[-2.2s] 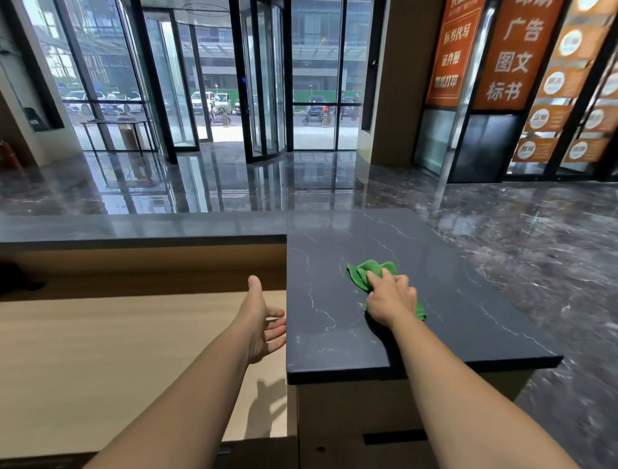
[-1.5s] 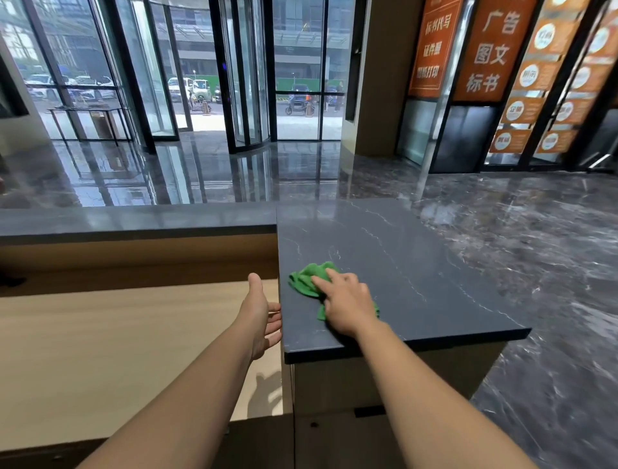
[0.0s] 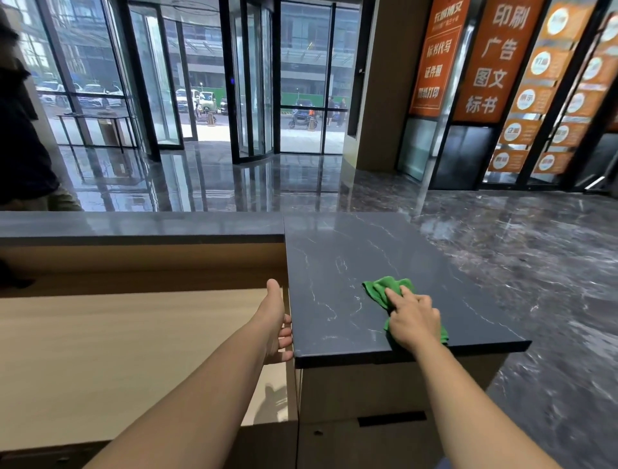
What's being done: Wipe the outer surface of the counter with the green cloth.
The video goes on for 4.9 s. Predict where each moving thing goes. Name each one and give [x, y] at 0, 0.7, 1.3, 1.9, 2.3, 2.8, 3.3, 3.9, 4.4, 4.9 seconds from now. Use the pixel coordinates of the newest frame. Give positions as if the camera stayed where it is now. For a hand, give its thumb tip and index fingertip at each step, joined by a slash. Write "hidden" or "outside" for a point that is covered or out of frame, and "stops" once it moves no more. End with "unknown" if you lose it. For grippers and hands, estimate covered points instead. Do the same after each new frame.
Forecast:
green cloth: [394, 293] [341, 314] [348, 311] [296, 318] [295, 295] [289, 258] [287, 236] [291, 265] [299, 316] [314, 350]
left hand: [274, 281]/[302, 321] [275, 289]/[305, 328] [268, 291]/[298, 328] [272, 286]/[302, 319] [272, 268]/[301, 304] [271, 237]/[302, 272] [273, 219]/[297, 238] [269, 244]/[302, 269] [267, 291]/[312, 320] [308, 354]/[310, 328]
right hand: [400, 310]/[388, 285] [351, 332]/[336, 303] [343, 328]/[334, 304] [295, 342]/[282, 327] [292, 316]/[283, 307] [286, 278]/[281, 270] [286, 249]/[282, 240] [289, 283]/[276, 279] [295, 342]/[276, 332] [332, 366]/[302, 324]

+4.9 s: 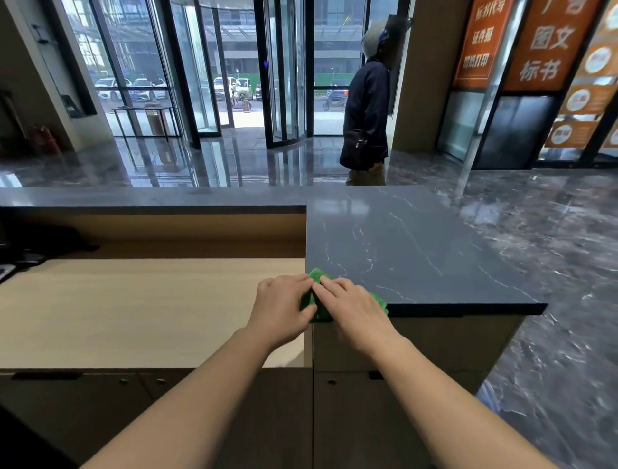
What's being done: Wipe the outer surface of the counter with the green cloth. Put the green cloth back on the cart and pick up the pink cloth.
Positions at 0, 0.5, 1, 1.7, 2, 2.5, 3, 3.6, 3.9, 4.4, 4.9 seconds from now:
green cloth: [322, 298] [359, 298] [483, 298] [453, 297] [378, 297] [296, 297] [277, 325] [464, 425] outside hidden hidden
left hand: [316, 300]/[319, 280] [353, 318]/[352, 294] [486, 305]/[472, 291] [453, 304]/[444, 291] [379, 304]/[377, 290] [286, 290]/[290, 312] [279, 319]/[282, 302] [469, 411]/[463, 379] outside unknown
right hand: [337, 313]/[311, 274] [378, 348]/[356, 299] [508, 326]/[480, 288] [471, 315]/[452, 285] [392, 310]/[381, 293] [305, 313]/[301, 306] [280, 337]/[294, 311] [494, 412]/[497, 405] outside unknown

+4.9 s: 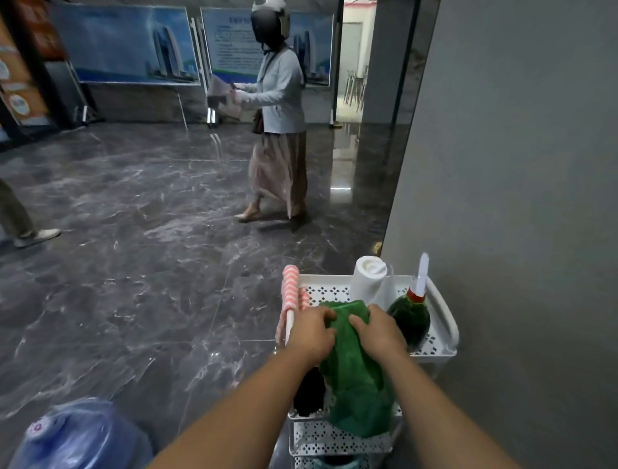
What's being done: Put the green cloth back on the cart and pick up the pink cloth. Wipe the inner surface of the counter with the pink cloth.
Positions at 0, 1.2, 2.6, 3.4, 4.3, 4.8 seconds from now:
green cloth: [354, 367] [335, 378] hidden hidden hidden hidden
pink and white zigzag cloth: [291, 296] [293, 304] [128, 315] hidden hidden hidden
left hand: [331, 328]/[334, 316] [257, 293]/[260, 296] [80, 363]/[80, 335] unknown
right hand: [350, 313]/[360, 319] [280, 281]/[300, 287] [148, 308]/[131, 302] unknown

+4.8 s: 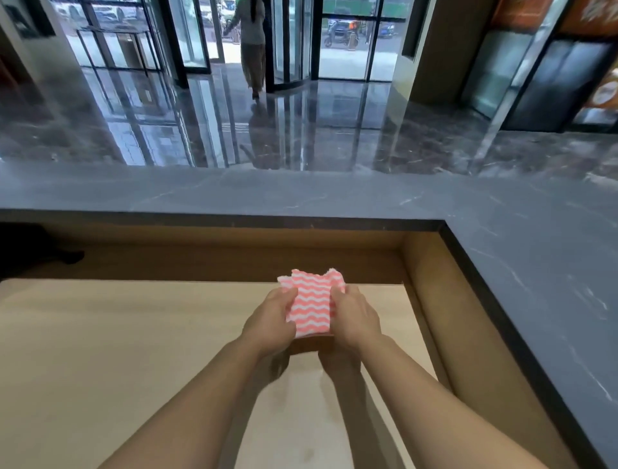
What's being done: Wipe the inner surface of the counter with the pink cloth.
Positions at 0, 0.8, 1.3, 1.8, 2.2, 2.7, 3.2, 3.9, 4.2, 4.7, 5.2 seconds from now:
pink and white zigzag cloth: [312, 302] [294, 272] [379, 264] [344, 266] [350, 291] [354, 293] [289, 323] [350, 316] [285, 340] [377, 337] [366, 352]
left hand: [295, 321]/[297, 286] [280, 310]/[270, 282] [283, 308]/[272, 279] [283, 309]/[271, 279] [283, 306]/[271, 276] [277, 336]/[266, 287] [262, 387]/[248, 329] [258, 391]/[244, 335] [258, 389]/[246, 348] [261, 389]/[245, 333] [263, 389]/[245, 342]
right hand: [317, 313]/[332, 275] [280, 274]/[282, 273] [365, 277]/[370, 275] [333, 275]/[334, 283] [334, 289]/[344, 276] [339, 296]/[346, 278] [269, 329]/[279, 303] [331, 319]/[346, 298] [266, 354]/[274, 320] [355, 341]/[374, 320] [351, 365]/[359, 331]

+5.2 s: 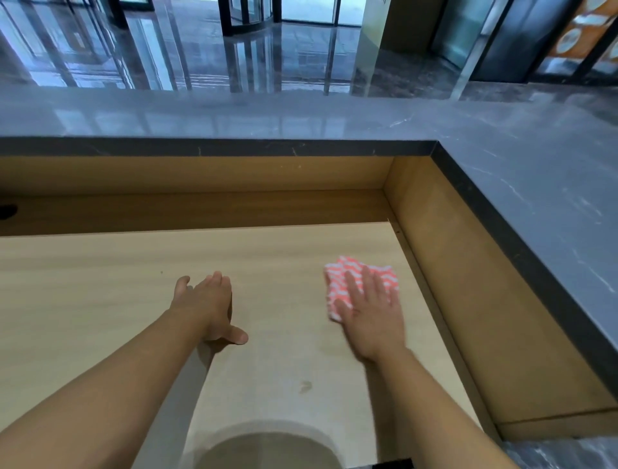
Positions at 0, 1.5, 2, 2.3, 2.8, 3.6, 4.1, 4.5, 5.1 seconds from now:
pink and white zigzag cloth: [359, 286] [278, 371] [374, 352] [275, 395] [400, 385] [407, 390] [215, 422] [105, 429] [139, 380]
left hand: [252, 333]/[227, 289] [234, 415]/[234, 354] [234, 414]/[233, 336] [233, 408]/[231, 340] [197, 461]/[191, 426] [193, 467]/[188, 430] [81, 467]/[110, 405] outside/[36, 390] [5, 401]/[60, 349]
right hand: [345, 300]/[349, 268] [254, 406]/[265, 340] [349, 359]/[370, 323] [245, 432]/[258, 365] [370, 394]/[396, 356] [375, 400]/[395, 360] [177, 448]/[199, 389] [61, 465]/[88, 397] [101, 391]/[141, 342]

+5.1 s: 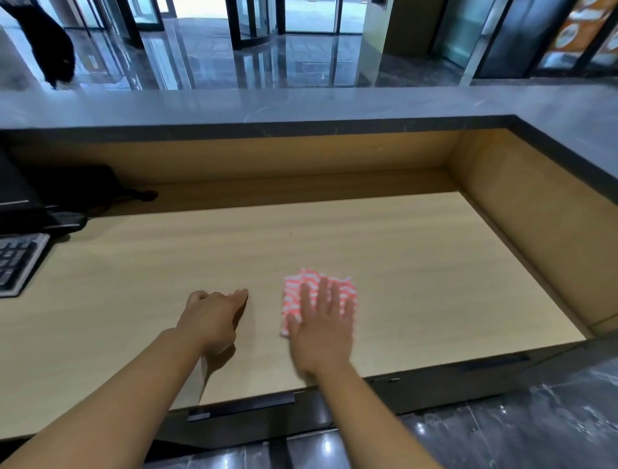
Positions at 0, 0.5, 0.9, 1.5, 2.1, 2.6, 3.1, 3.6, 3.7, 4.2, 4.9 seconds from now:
pink and white zigzag cloth: [319, 300] [345, 296] [337, 278] [383, 248] [260, 249] [356, 221] [278, 223] [344, 207] [308, 208] [315, 195] [279, 188]
left hand: [225, 317]/[245, 285] [225, 326]/[249, 291] [220, 331]/[247, 290] [250, 298]/[243, 282] [246, 308]/[222, 245] [256, 295]/[225, 233] [253, 294]/[235, 236] [247, 258]/[224, 222] [245, 258]/[217, 213] [237, 247]/[206, 202] [235, 248]/[212, 213]
right hand: [296, 306]/[310, 275] [324, 306]/[333, 275] [315, 283]/[333, 258] [364, 255]/[374, 235] [248, 262]/[248, 236] [335, 224]/[351, 209] [263, 234]/[266, 213] [323, 210]/[338, 196] [288, 211]/[301, 197] [299, 202]/[310, 205] [261, 194]/[267, 188]

